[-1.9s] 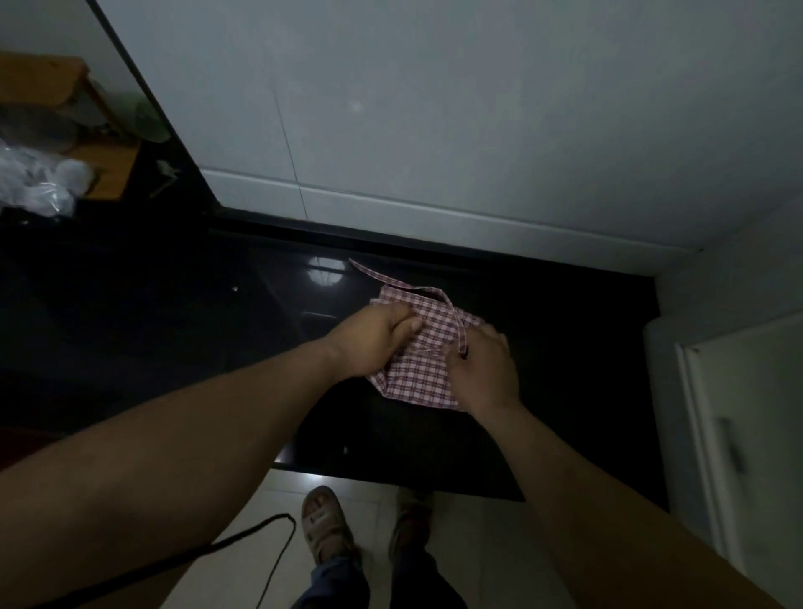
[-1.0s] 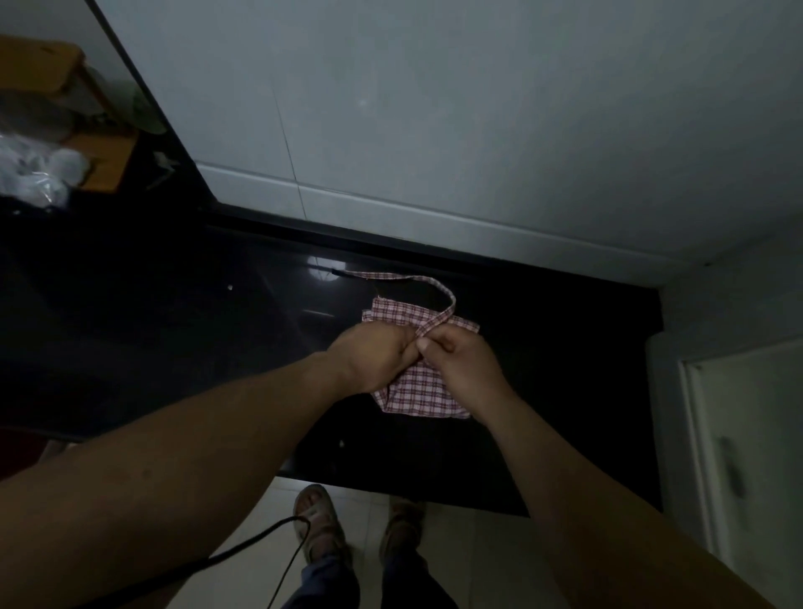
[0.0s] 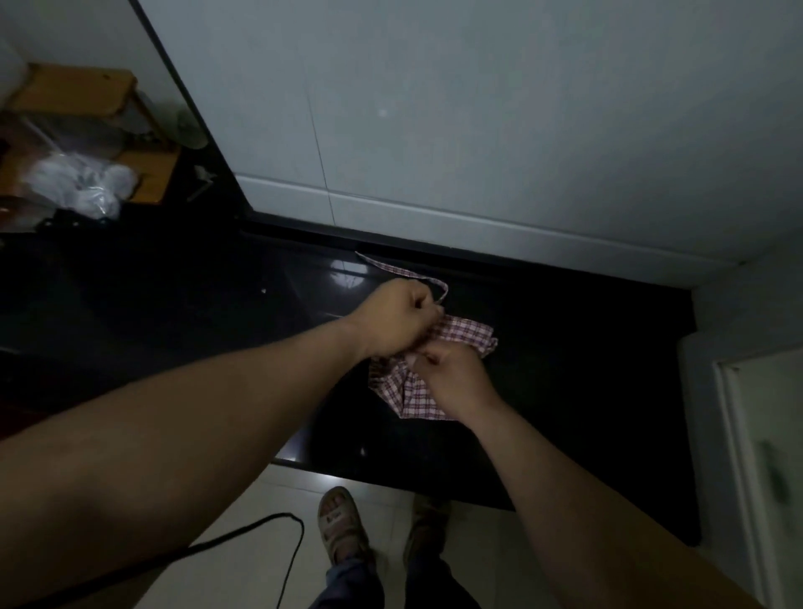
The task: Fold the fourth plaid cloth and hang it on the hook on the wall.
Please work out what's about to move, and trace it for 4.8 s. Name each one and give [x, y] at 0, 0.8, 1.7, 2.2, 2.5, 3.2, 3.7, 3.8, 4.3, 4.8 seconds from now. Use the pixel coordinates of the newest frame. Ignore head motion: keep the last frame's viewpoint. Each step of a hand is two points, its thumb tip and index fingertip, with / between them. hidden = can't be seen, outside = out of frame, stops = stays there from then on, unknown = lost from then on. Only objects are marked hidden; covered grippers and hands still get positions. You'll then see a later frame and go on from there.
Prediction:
left hand: [437, 308]/[421, 323] [418, 365]/[417, 364] [430, 356]/[415, 360] [422, 357]/[419, 357] [419, 362]/[406, 352] [378, 335]/[361, 343] [368, 326]/[357, 337] [366, 331]/[353, 337] [422, 356]/[411, 314] [397, 344]/[394, 323]
right hand: [406, 355]/[408, 369] [428, 353]/[426, 346] [429, 355]/[427, 354] [440, 351]/[432, 356] [441, 353]/[433, 360] [450, 364]/[450, 384] [458, 370]/[453, 383] [458, 372]/[451, 380] [430, 346]/[434, 312] [425, 352]/[431, 334]

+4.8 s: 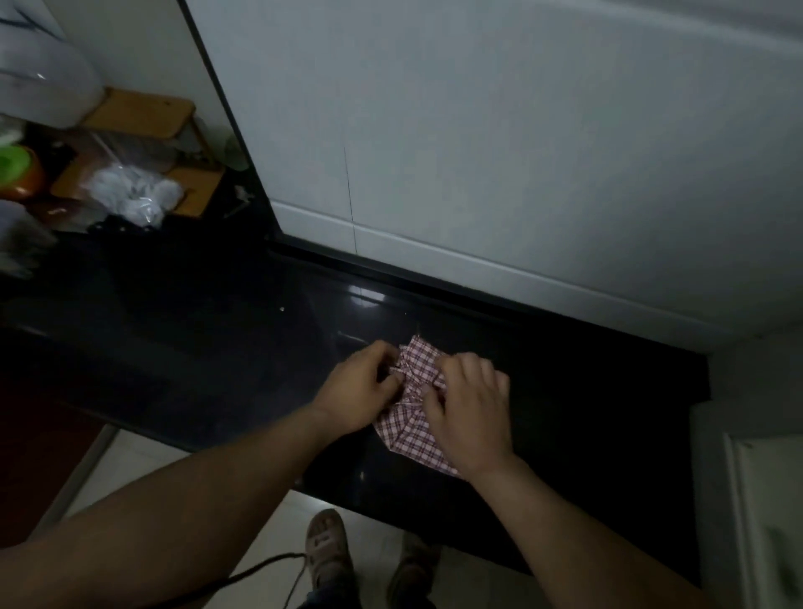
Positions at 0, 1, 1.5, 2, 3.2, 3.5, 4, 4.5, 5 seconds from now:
maroon and white plaid cloth with straps: [420, 404] [423, 474] [757, 594] outside outside hidden hidden hidden hidden
left hand: [402, 377]/[401, 356] [436, 411]/[437, 411] outside unknown
right hand: [428, 388]/[436, 371] [458, 436]/[455, 446] outside unknown

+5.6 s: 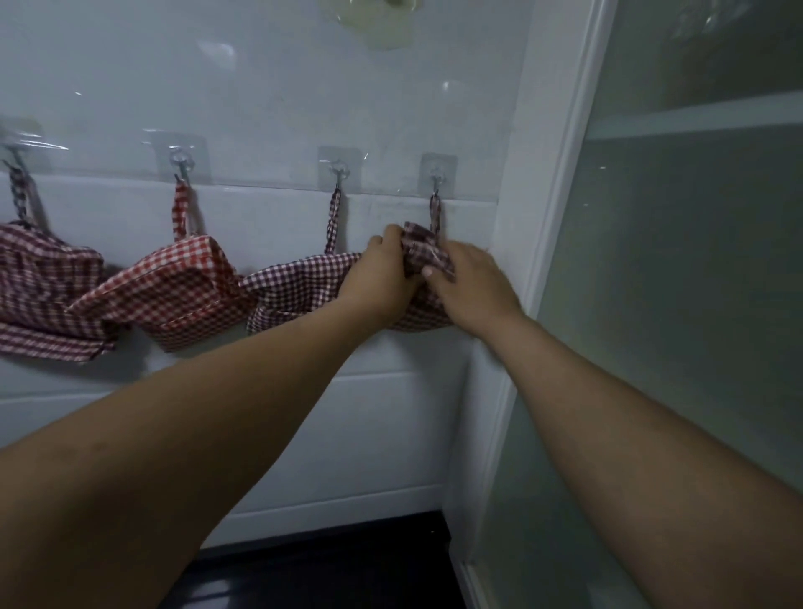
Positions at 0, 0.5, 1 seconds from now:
left hand: [421, 269]/[405, 238] [382, 296]/[395, 270] [376, 315]/[390, 287]
right hand: [428, 269]/[436, 251] [427, 272]/[450, 261] [441, 296]/[443, 291]

